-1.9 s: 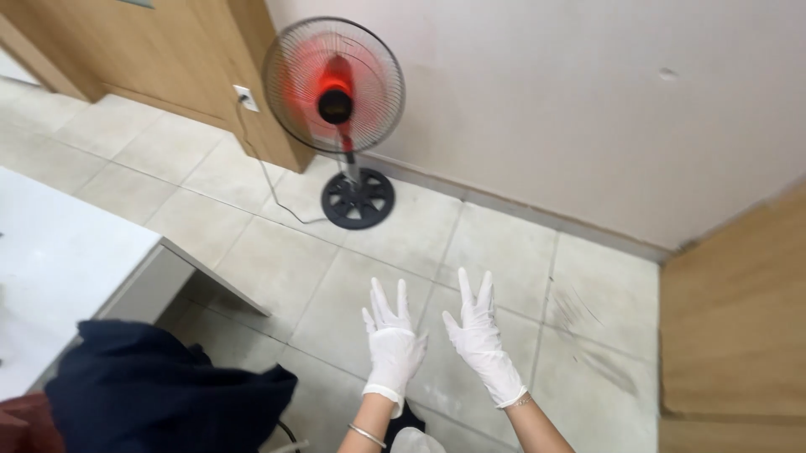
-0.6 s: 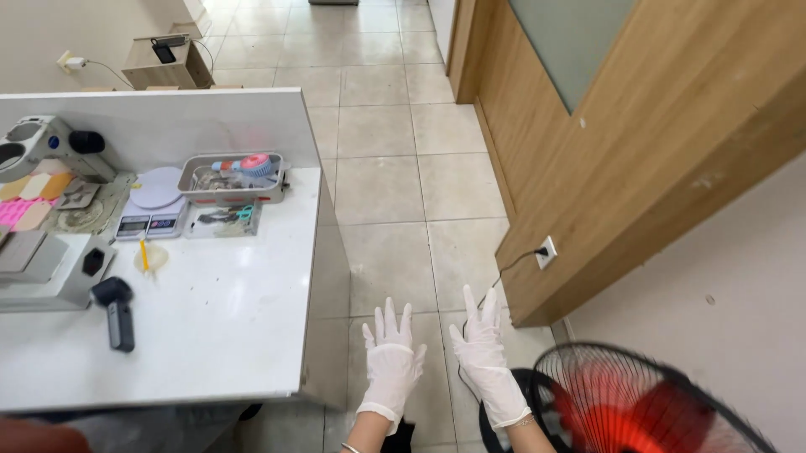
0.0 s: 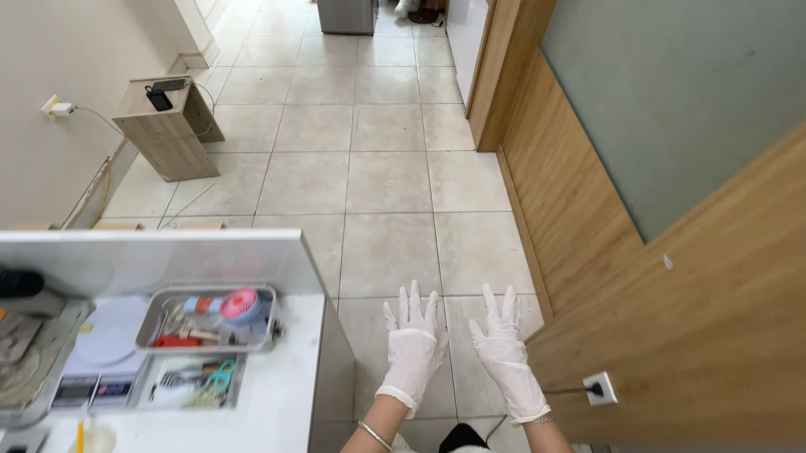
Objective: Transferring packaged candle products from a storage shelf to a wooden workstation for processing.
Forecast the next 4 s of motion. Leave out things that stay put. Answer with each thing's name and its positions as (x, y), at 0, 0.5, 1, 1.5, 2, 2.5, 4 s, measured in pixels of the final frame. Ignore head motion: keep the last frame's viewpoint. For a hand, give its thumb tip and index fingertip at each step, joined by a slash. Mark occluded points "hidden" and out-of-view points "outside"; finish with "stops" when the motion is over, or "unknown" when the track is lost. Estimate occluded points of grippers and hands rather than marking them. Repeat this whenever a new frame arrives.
left hand: (445, 337)/(431, 292) (438, 191)/(422, 159) (409, 95)/(394, 72) (413, 35)/(404, 15) outside outside outside
right hand: (470, 325)/(489, 285) (452, 184)/(460, 152) (422, 89)/(426, 65) (426, 28)/(434, 7) outside outside outside

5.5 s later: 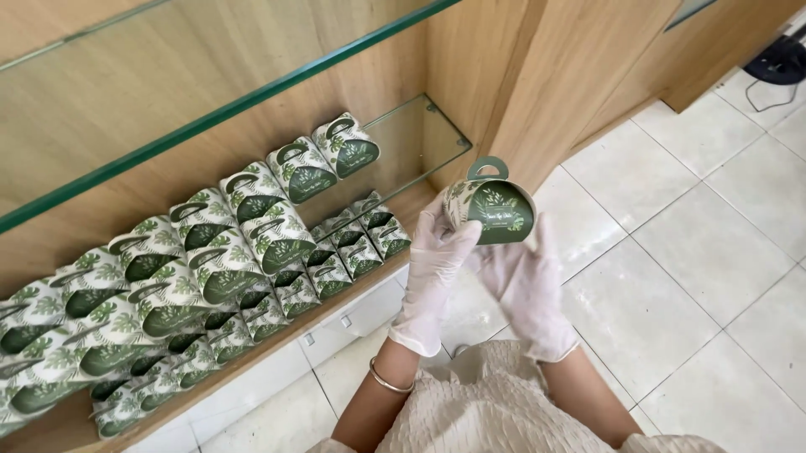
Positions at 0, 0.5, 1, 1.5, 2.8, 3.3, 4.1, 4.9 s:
green and white leaf-print candle gift box: (491, 209) (455, 210) (451, 212) (460, 203) (436, 215) (436, 228) (563, 246) (775, 264)
left hand: (476, 229)/(454, 194) (454, 239)/(404, 193) (474, 257)/(464, 248) (491, 272)/(417, 210) (380, 230)/(433, 199) (412, 230)/(463, 225) (548, 238)/(600, 261) (764, 208)/outside
right hand: (545, 213)/(486, 205) (489, 197)/(444, 189) (489, 222)/(464, 208) (529, 217)/(485, 190) (511, 266)/(522, 196) (516, 214)/(481, 167) (608, 199)/(566, 202) outside

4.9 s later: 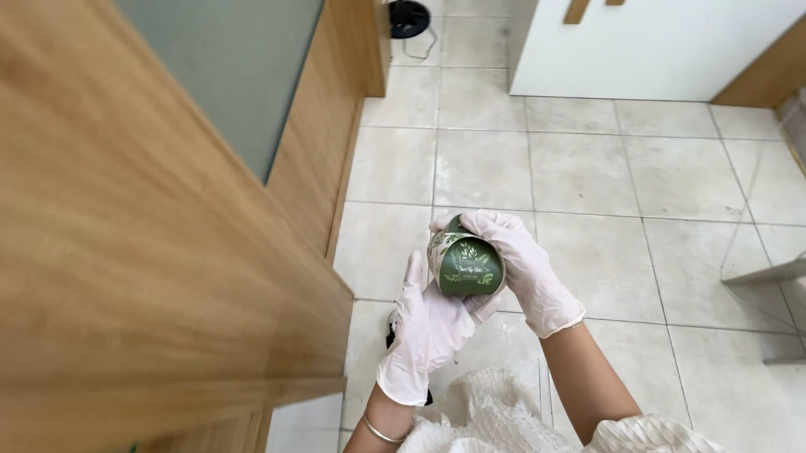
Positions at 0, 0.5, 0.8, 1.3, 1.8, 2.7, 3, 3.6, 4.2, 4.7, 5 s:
green and white leaf-print candle gift box: (466, 262) (415, 166) (417, 132) (442, 42) outside outside outside outside outside outside outside
left hand: (410, 253)/(472, 250) (384, 147)/(425, 145) (390, 113)/(426, 114) (419, 26)/(446, 31) outside outside outside outside outside outside outside
right hand: (467, 214)/(449, 226) (428, 113)/(409, 130) (418, 93)/(407, 102) (435, 10)/(426, 21) outside outside outside outside outside outside outside

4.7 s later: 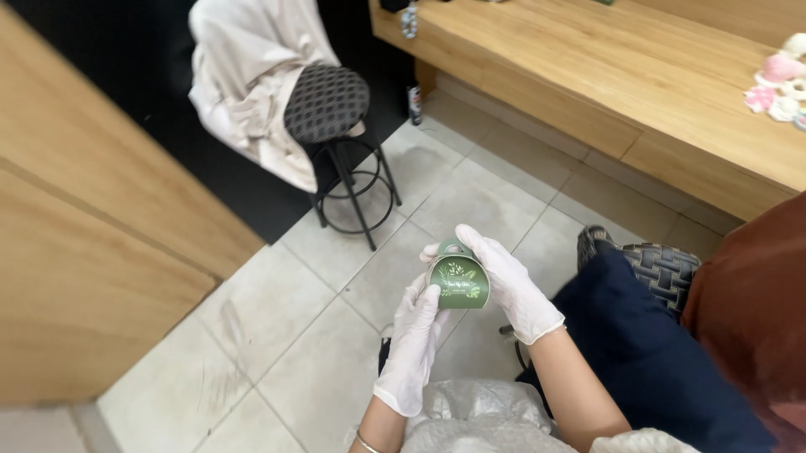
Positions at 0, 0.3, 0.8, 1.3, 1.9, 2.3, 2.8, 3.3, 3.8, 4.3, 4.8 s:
green and white leaf-print candle gift box: (458, 278) (513, 216) (577, 144) (627, 91) (751, 71) (796, 57) (746, 56) (698, 82) (699, 95) (693, 63) (697, 36)
left hand: (431, 287)/(433, 272) (488, 237)/(491, 227) (555, 174)/(560, 177) (595, 127)/(603, 135) (703, 105)/(709, 112) (718, 100)/(718, 118) (674, 78)/(678, 93) (642, 72)/(647, 87) (645, 79)/(648, 97) (641, 80)/(645, 93) (640, 81)/(628, 86)
right hand: (462, 228)/(435, 250) (536, 196)/(505, 206) (596, 163)/(580, 166) (636, 118)/(619, 125) (743, 110)/(739, 111) (784, 94)/(785, 89) (733, 84)/(736, 77) (696, 87)/(703, 86) (704, 100)/(711, 99) (681, 67)/(687, 65) (655, 99)/(664, 84)

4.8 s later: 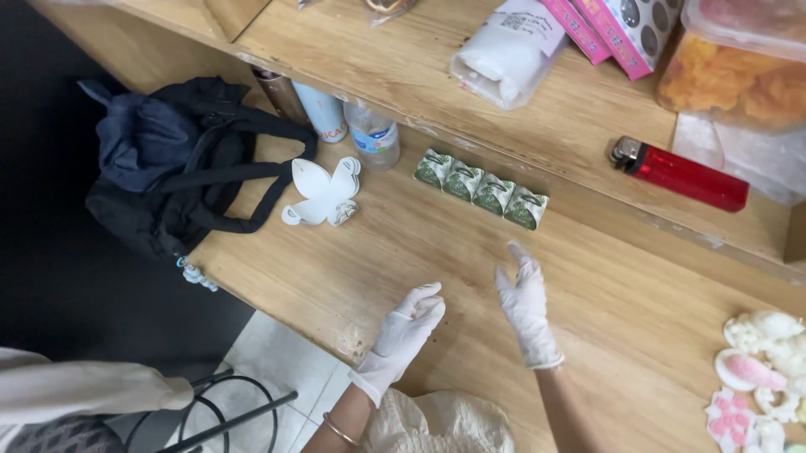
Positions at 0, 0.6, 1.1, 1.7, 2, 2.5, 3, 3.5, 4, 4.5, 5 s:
left hand: (441, 308)/(439, 289) (363, 375)/(340, 332) (175, 349)/(130, 325) (21, 388)/outside outside outside outside outside outside outside outside
right hand: (497, 270)/(512, 246) (384, 339)/(378, 307) (225, 310)/(213, 280) (47, 338)/(16, 337) (23, 387)/outside outside outside outside outside outside outside

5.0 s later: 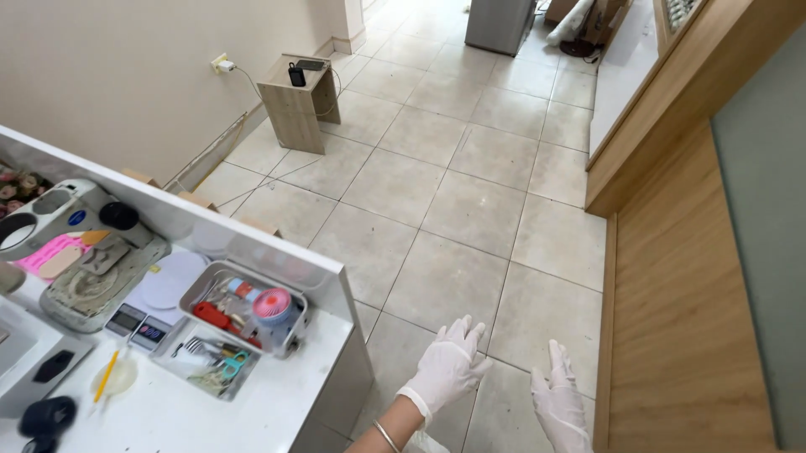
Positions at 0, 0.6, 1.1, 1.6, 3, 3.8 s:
left hand: (487, 365)/(479, 324) (480, 214)/(470, 188) (516, 112)/(512, 92) (538, 55)/(534, 40) outside outside
right hand: (536, 373)/(556, 342) (528, 226)/(543, 206) (557, 123)/(576, 104) (563, 61)/(580, 46) outside outside

